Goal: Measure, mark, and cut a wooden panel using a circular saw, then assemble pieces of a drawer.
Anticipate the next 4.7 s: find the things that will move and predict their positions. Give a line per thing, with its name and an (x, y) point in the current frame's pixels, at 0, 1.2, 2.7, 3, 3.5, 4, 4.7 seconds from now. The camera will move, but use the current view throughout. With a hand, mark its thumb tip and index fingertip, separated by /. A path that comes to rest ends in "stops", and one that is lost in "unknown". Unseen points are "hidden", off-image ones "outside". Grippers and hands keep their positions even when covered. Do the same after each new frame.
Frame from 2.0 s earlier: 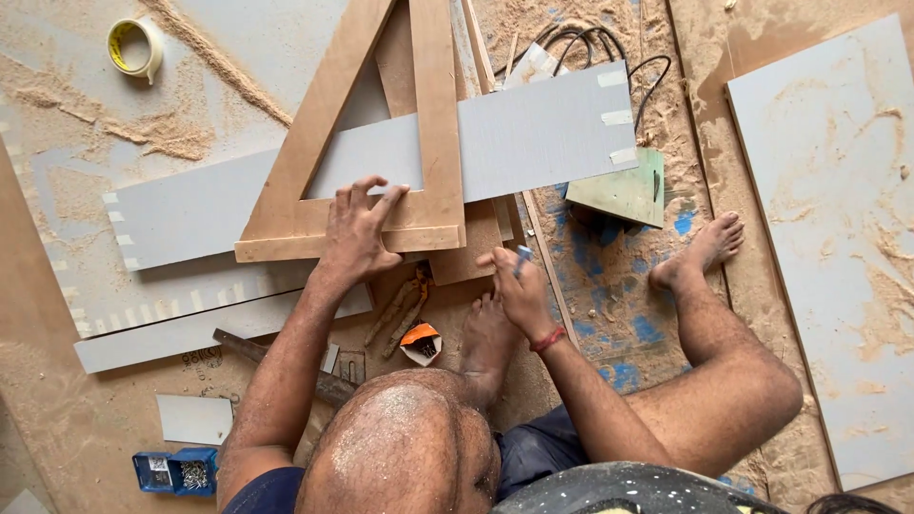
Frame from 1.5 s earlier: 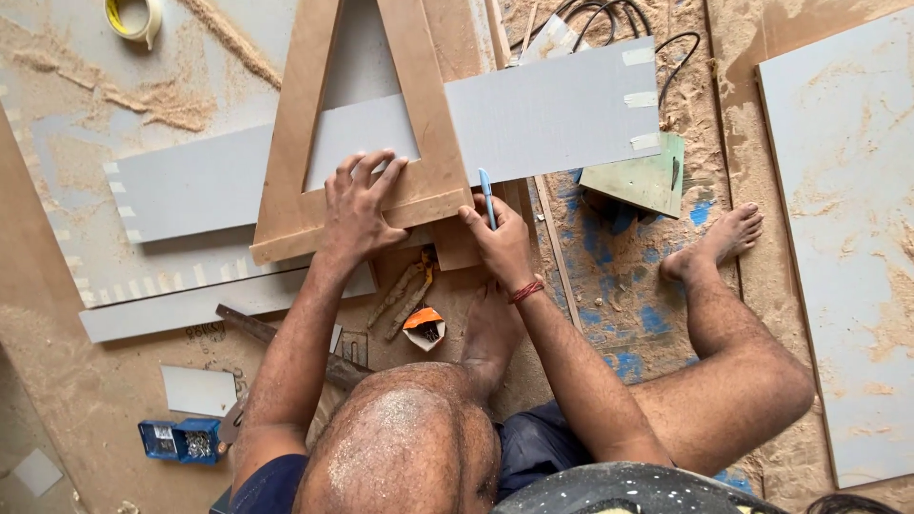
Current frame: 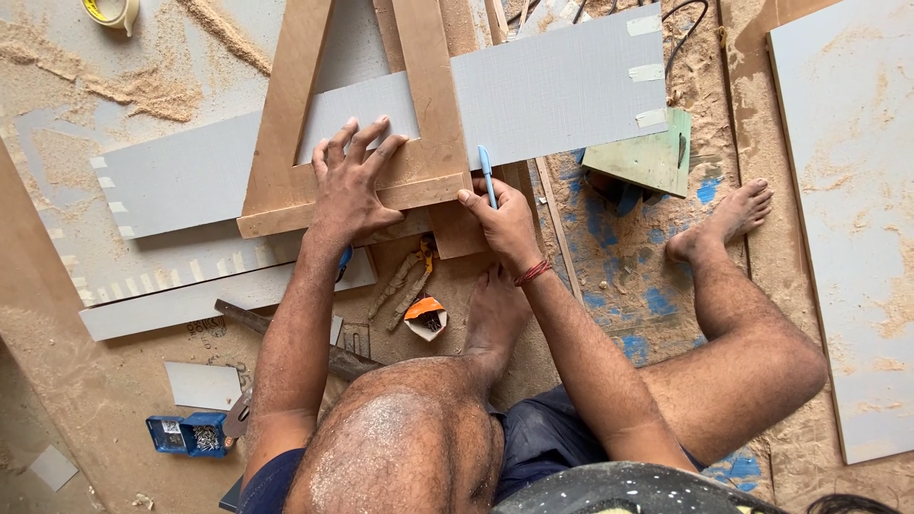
wooden triangular set square: (433, 93) (435, 97) (432, 97) (430, 95) (431, 84) (438, 61) (475, 33)
blue pen: (487, 176) (503, 181) (477, 185) (477, 186) (427, 297) (436, 265) (436, 265)
left hand: (397, 226)/(400, 143) (390, 231)/(398, 144) (399, 233)/(399, 145) (394, 230)/(397, 142) (443, 108)/(400, 58) (448, 82)/(406, 45) (483, 60)/(439, 20)
right hand: (460, 193)/(464, 191) (484, 179)/(483, 181) (460, 201)/(463, 193) (459, 198)/(463, 189) (453, 303)/(438, 279) (669, 210)/(661, 205) (651, 157)/(633, 147)

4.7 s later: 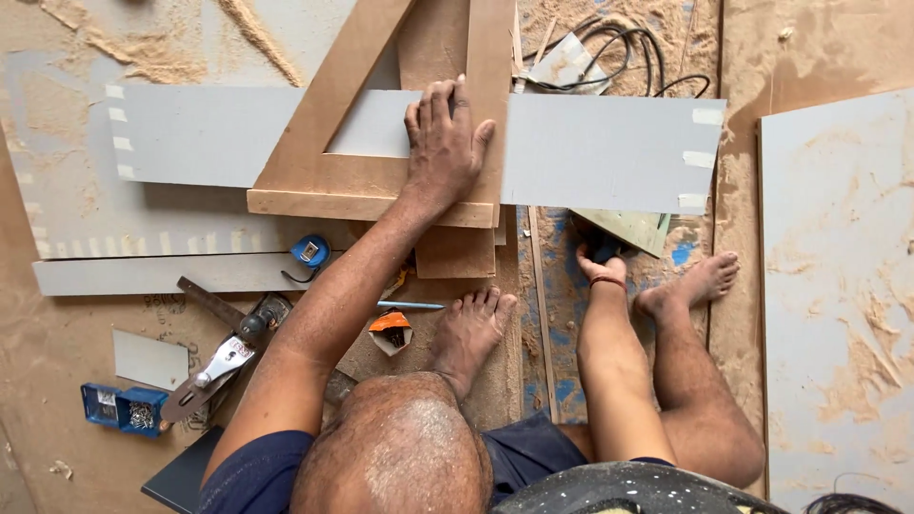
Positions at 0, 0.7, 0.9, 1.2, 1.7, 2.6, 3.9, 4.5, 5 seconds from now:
blue circular saw with green base plate: (617, 233) (675, 351) (631, 426) (437, 443) (349, 428) (357, 421) (346, 295) (400, 306) (339, 304)
left hand: (489, 124)/(456, 80) (489, 121)/(454, 85) (492, 122)/(457, 82) (499, 117)/(462, 78) (497, 113)/(460, 74) (502, 112)/(464, 75) (505, 111)/(467, 74) stops
right hand: (612, 231)/(598, 219) (825, 362)/(749, 331) (757, 383)/(697, 369) (698, 375)/(637, 353) (673, 371)/(610, 355) (669, 341)/(615, 324) (613, 250)/(579, 268) (650, 287)/(611, 287) (613, 268)/(578, 276)

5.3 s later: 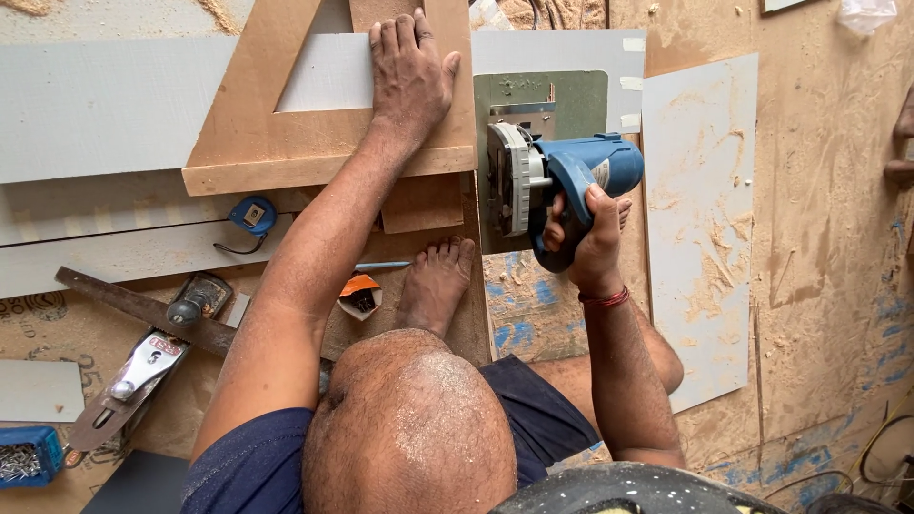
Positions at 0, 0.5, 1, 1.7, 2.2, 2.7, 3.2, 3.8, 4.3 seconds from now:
blue circular saw with green base plate: (553, 168) (553, 165) (566, 186) (547, 160) (554, 167) (545, 180) (541, 162) (575, 199) (571, 194)
right hand: (594, 188)/(558, 210) (600, 187)/(560, 194) (608, 217)/(570, 221) (584, 182)/(547, 199) (600, 197)/(565, 204) (583, 213)/(546, 222) (577, 190)/(545, 208) (623, 230)/(582, 232) (614, 226)/(574, 233)

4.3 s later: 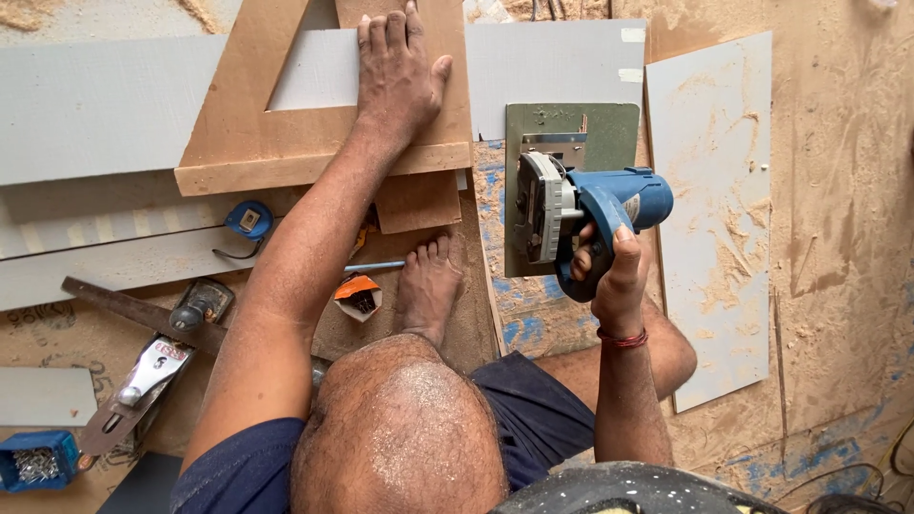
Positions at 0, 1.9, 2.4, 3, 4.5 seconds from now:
wooden triangular set square: (450, 47) (442, 86) (445, 85) (441, 89) (441, 48)
blue circular saw with green base plate: (581, 197) (564, 157) (563, 154) (553, 152) (563, 177)
left hand: (447, 62)/(404, 5) (428, 49)/(406, 35) (428, 48)/(407, 30) (430, 55)/(404, 26) (423, 35)/outside
right hand: (627, 232)/(586, 237) (597, 181)/(557, 196) (596, 179)/(557, 199) (592, 176)/(553, 195) (594, 206)/(560, 217)

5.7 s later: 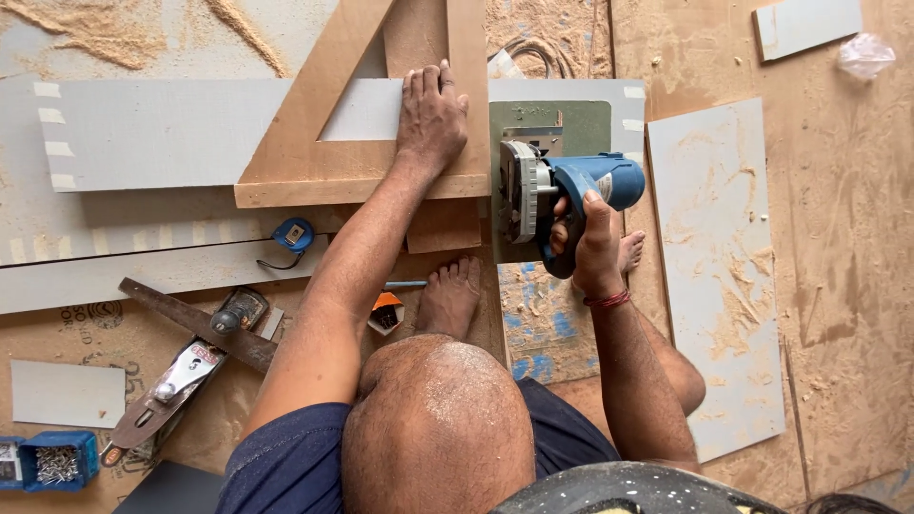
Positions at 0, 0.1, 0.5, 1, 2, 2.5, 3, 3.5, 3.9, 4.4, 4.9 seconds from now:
blue circular saw with green base plate: (560, 183) (557, 185) (582, 233) (564, 211) (560, 185) (560, 174) (589, 218) (558, 203) (556, 190) (558, 171) (554, 168)
left hand: (460, 99)/(439, 63) (460, 99)/(440, 63) (462, 98)/(441, 63) (460, 93)/(440, 57) (459, 88)/(436, 53) (462, 90)/(438, 54) (463, 87)/(429, 42) (462, 86)/(435, 62) (457, 84)/(434, 58) (456, 80)/(436, 56) (451, 76)/(434, 51)
right hand: (590, 195)/(559, 212) (591, 199)/(560, 215) (625, 258)/(587, 263) (598, 237)/(563, 246) (592, 201)/(567, 215) (591, 188)/(558, 206) (626, 244)/(590, 251) (591, 234)/(560, 243) (585, 210)/(560, 229) (587, 187)/(555, 207) (584, 183)/(555, 202)

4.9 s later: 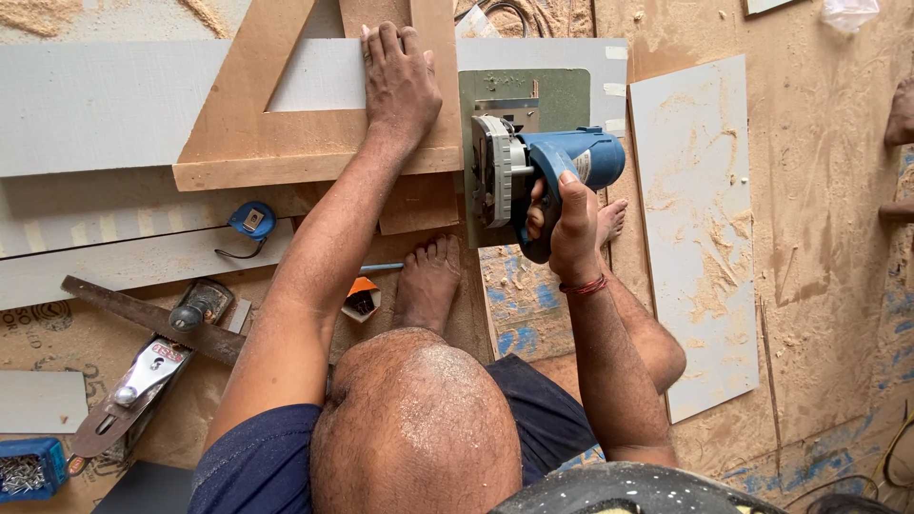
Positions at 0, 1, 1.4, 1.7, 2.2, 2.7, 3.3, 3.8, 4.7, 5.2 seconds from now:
wooden triangular set square: (441, 57) (435, 30) (434, 13) (436, 9) outside outside outside outside outside outside
blue circular saw with green base plate: (536, 160) (538, 141) (538, 118) (539, 101) (545, 64) (540, 4) (534, 121) (544, 174) (543, 206) (550, 204)
left hand: (424, 57)/(404, 30) (423, 54)/(407, 32) (426, 49)/(406, 21) (427, 46)/(407, 18) (429, 34)/(410, 8) (422, 24)/outside (413, 33)/(391, 10) (393, 90)/(367, 14) (334, 130)/(346, 37) (349, 148)/(361, 54)
right hand: (567, 176)/(537, 195) (567, 147)/(537, 174) (573, 114)/(540, 144) (577, 92)/(542, 125) (587, 45)/(552, 82) outside/(547, 10) (597, 96)/(590, 106) (566, 214)/(560, 209) (507, 224)/(501, 221) (445, 143)/(457, 130)

